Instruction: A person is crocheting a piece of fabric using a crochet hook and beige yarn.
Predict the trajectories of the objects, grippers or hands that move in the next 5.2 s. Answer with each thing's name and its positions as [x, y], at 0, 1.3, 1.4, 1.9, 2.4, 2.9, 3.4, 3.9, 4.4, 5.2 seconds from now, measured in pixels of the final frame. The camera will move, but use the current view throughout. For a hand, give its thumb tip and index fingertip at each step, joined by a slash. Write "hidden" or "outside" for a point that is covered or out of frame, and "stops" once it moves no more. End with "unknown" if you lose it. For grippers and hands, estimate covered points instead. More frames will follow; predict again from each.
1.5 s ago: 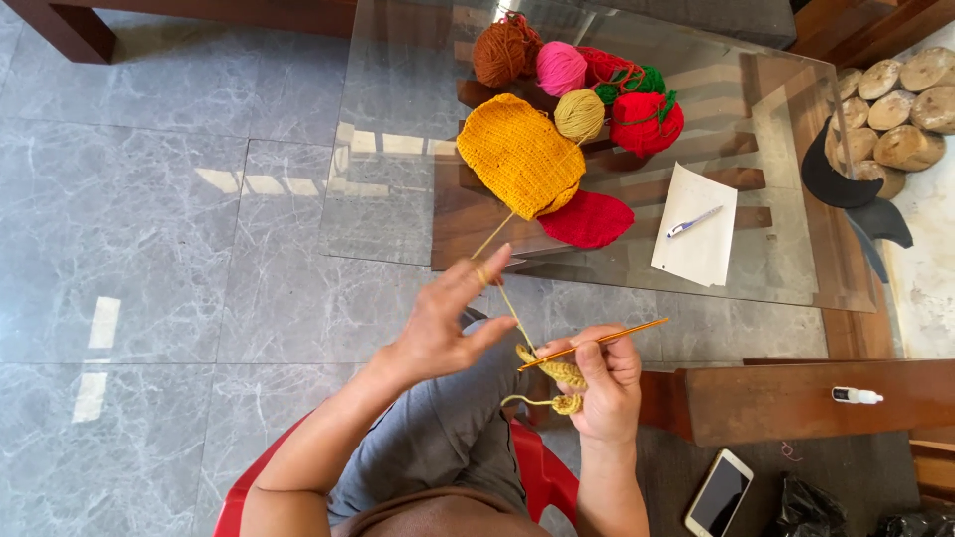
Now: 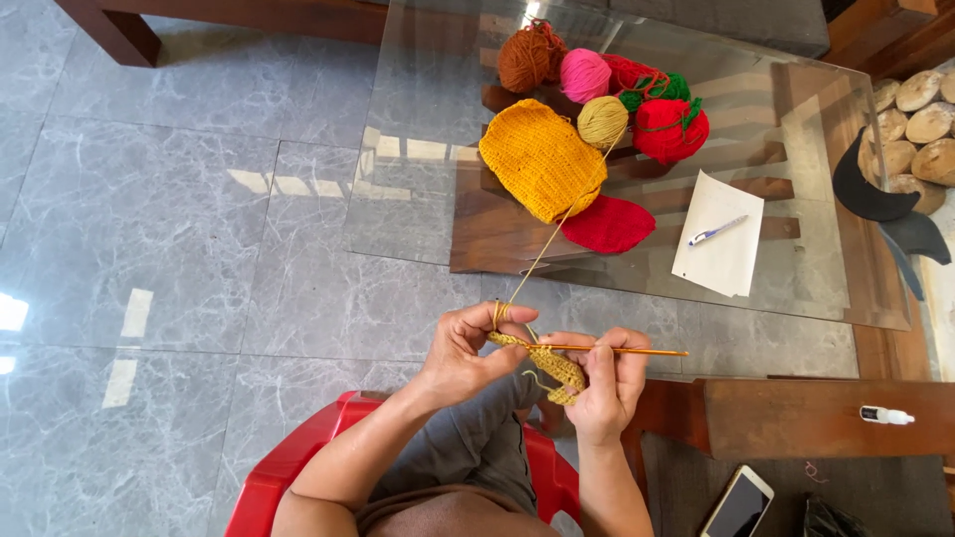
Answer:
orange-gold crochet hook: [604, 349] [579, 377] [591, 371] [578, 347] [568, 353] [597, 376] [583, 361] [554, 368] [586, 378] [587, 386]
small beige crochet piece: [552, 367] [542, 354] [544, 356] [540, 348] [531, 344] [524, 349] [540, 353] [533, 345] [519, 341] [503, 362]
left hand: [525, 345]/[533, 318] [511, 325]/[508, 324] [509, 330]/[501, 330] [532, 339]/[503, 261] [537, 350]/[507, 268] [516, 337]/[507, 279] [533, 350]/[516, 287] [540, 347]/[518, 268] [519, 336]/[514, 277] [506, 343]/[528, 300]
right hand: [604, 349]/[603, 348] [565, 373]/[573, 364] [576, 366]/[582, 360] [566, 345]/[572, 341] [558, 346]/[552, 349] [587, 371]/[592, 366] [571, 361]/[571, 351] [546, 362]/[549, 360] [575, 371]/[566, 366] [579, 385]/[572, 381]

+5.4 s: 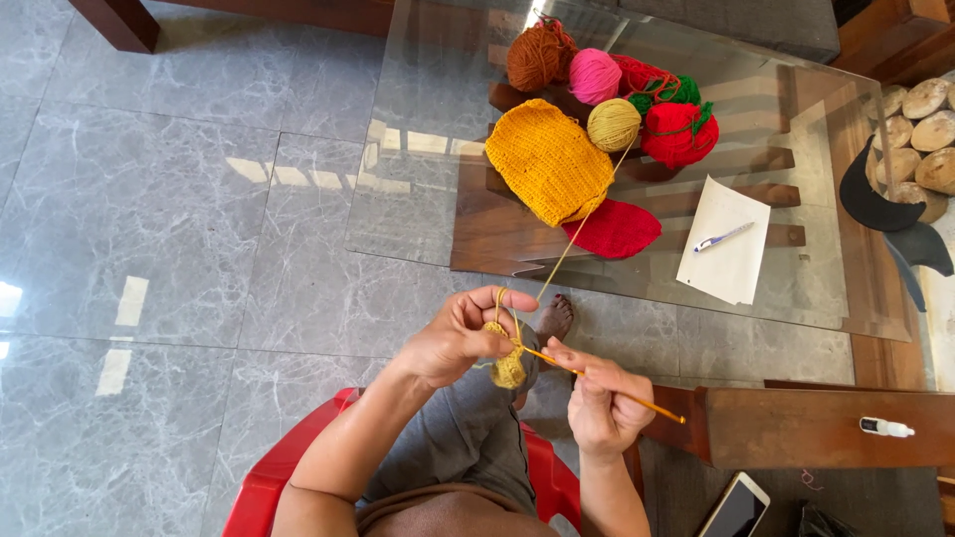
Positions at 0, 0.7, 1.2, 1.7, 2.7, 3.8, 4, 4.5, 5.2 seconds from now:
orange-gold crochet hook: [600, 383] [609, 360] [599, 339] [597, 362] [602, 373] [587, 352] [592, 345] [610, 337] [580, 374]
small beige crochet piece: [507, 365] [526, 350] [559, 356] [562, 350] [550, 359] [547, 352] [551, 355] [576, 360] [566, 347]
left hand: [513, 345]/[531, 308] [528, 339]/[532, 300] [547, 348]/[534, 280] [549, 359]/[541, 294] [522, 340]/[524, 301] [538, 347]/[532, 320] [540, 354]/[533, 325] [513, 341]/[546, 302] [567, 353]/[557, 272]
right hand: [589, 381]/[586, 380] [603, 359]/[603, 356] [601, 340]/[591, 338] [584, 346]/[582, 346] [579, 358]/[578, 354] [575, 347]/[573, 346] [580, 341]/[577, 342] [606, 338]/[601, 336] [574, 367]/[579, 370]

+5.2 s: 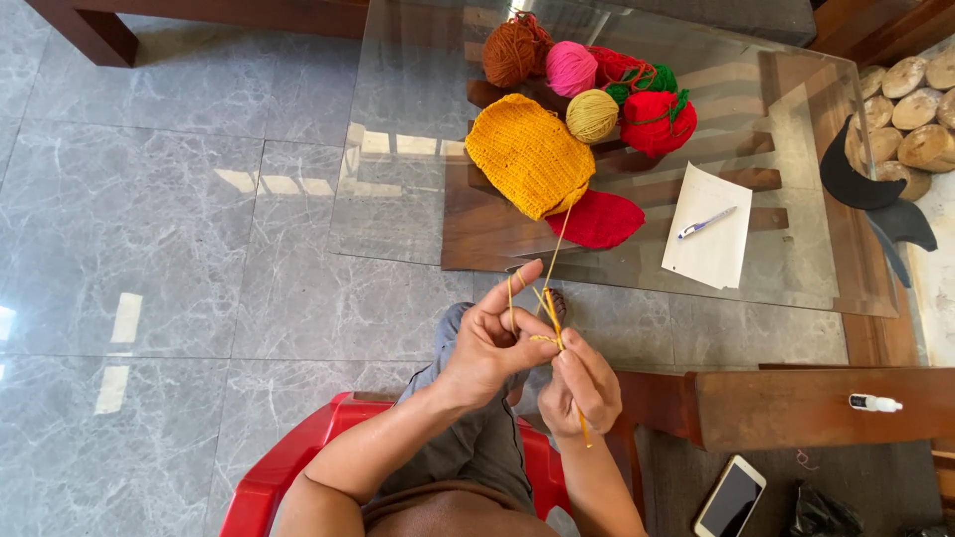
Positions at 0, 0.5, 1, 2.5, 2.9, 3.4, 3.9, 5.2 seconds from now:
orange-gold crochet hook: [567, 367] [600, 371] [613, 359] [595, 384] [592, 383] [596, 377] [591, 383] [584, 328]
small beige crochet piece: [552, 342] [549, 353] [553, 358] [525, 346] [527, 350] [503, 358] [498, 369] [567, 359]
left hand: [552, 347]/[540, 267] [532, 331]/[522, 270] [526, 327]/[522, 277] [516, 327]/[519, 285] [529, 338]/[531, 289] [517, 342]/[527, 299] [510, 343]/[531, 305] [521, 370]/[538, 257]
right hand: [561, 361]/[566, 363] [592, 363]/[595, 358] [611, 354]/[609, 354] [586, 379]/[592, 373] [584, 379]/[588, 373] [585, 374]/[586, 367] [580, 380]/[576, 378] [587, 327]/[579, 329]

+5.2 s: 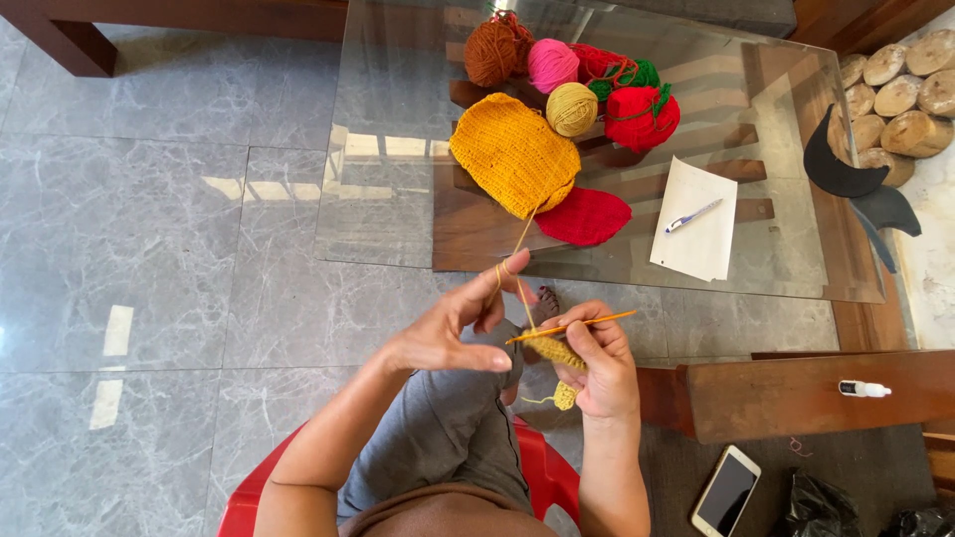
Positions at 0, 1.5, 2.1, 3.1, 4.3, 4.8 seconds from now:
orange-gold crochet hook: [573, 325] [570, 323] [580, 341] [577, 353] [572, 358] [562, 326]
small beige crochet piece: [557, 357] [534, 345] [528, 351] [524, 345] [511, 336] [518, 337]
left hand: [510, 370]/[523, 256] [510, 339]/[498, 271] [504, 337]/[496, 273] [502, 321]/[488, 278] [509, 329]/[498, 290] [524, 334]/[509, 308]
right hand: [575, 324]/[568, 326] [579, 322]/[571, 320] [572, 336]/[566, 339] [571, 353]/[567, 352] [564, 350]/[561, 346] [563, 327]/[555, 326]

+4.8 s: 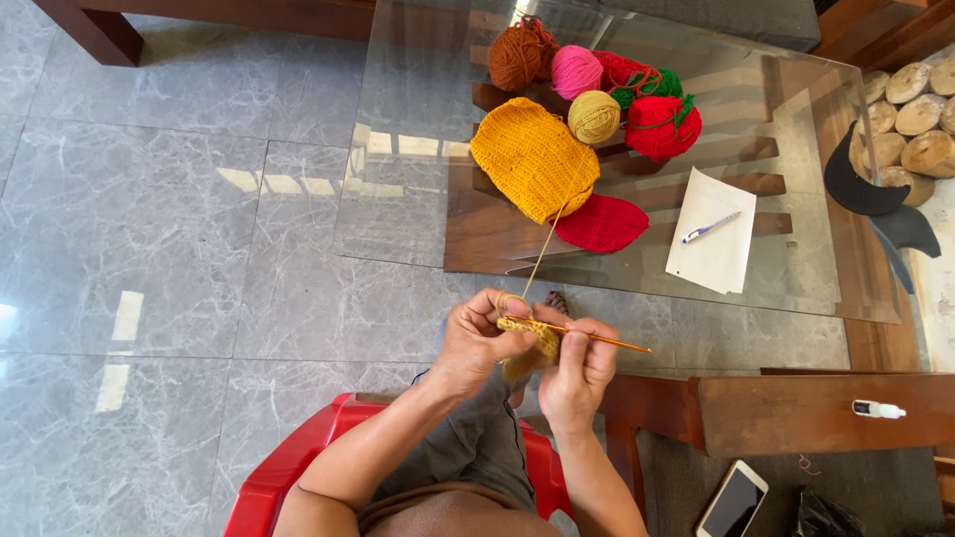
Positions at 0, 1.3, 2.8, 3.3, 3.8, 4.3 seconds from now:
orange-gold crochet hook: [579, 333] [579, 343] [598, 376] [580, 376] [577, 376] [584, 397]
small beige crochet piece: [534, 342] [572, 324] [542, 345] [544, 345] [541, 345] [528, 345]
left hand: [539, 339]/[525, 312] [566, 330]/[552, 262] [538, 327]/[534, 272] [537, 326]/[532, 272] [533, 324]/[535, 275] [526, 323]/[531, 283]
right hand: [581, 334]/[573, 332] [569, 334]/[577, 337] [589, 370]/[596, 363] [567, 366]/[577, 365] [569, 373]/[580, 375] [575, 390]/[584, 389]

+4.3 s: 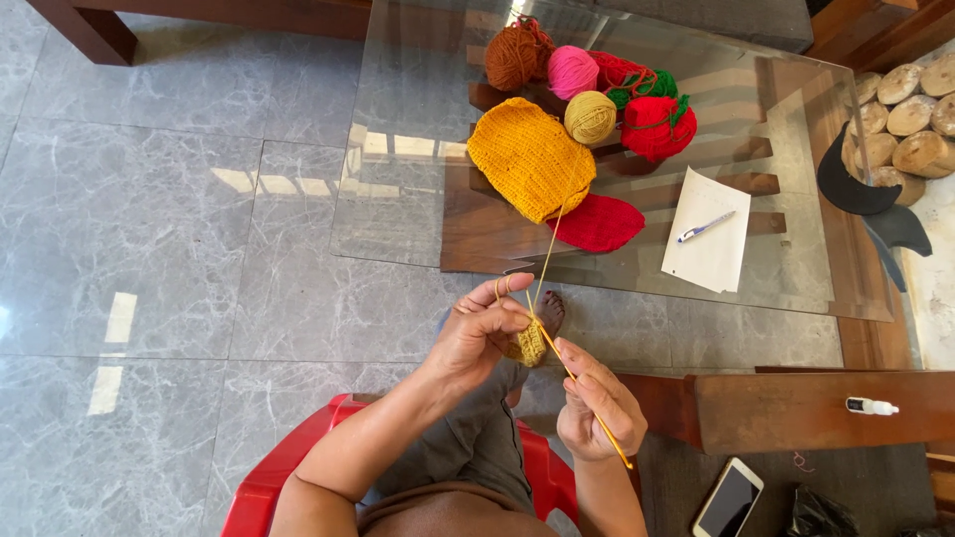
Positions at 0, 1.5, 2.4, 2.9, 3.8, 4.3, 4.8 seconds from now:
orange-gold crochet hook: [583, 394] [614, 371] [593, 322] [613, 334] [618, 336] [614, 340] [578, 379]
small beige crochet piece: [527, 343] [529, 351] [555, 342] [590, 366] [576, 355] [566, 359] [549, 344]
left hand: [525, 321]/[529, 281] [529, 339]/[541, 301] [552, 342]/[544, 296] [510, 328]/[542, 305] [550, 349]/[538, 263] [530, 342]/[520, 261] [535, 334]/[516, 267]
right hand: [575, 387]/[584, 386] [602, 368]/[601, 364] [590, 325]/[591, 324] [622, 333]/[617, 332] [623, 336]/[626, 334] [616, 339]/[616, 336] [563, 365]/[568, 358]

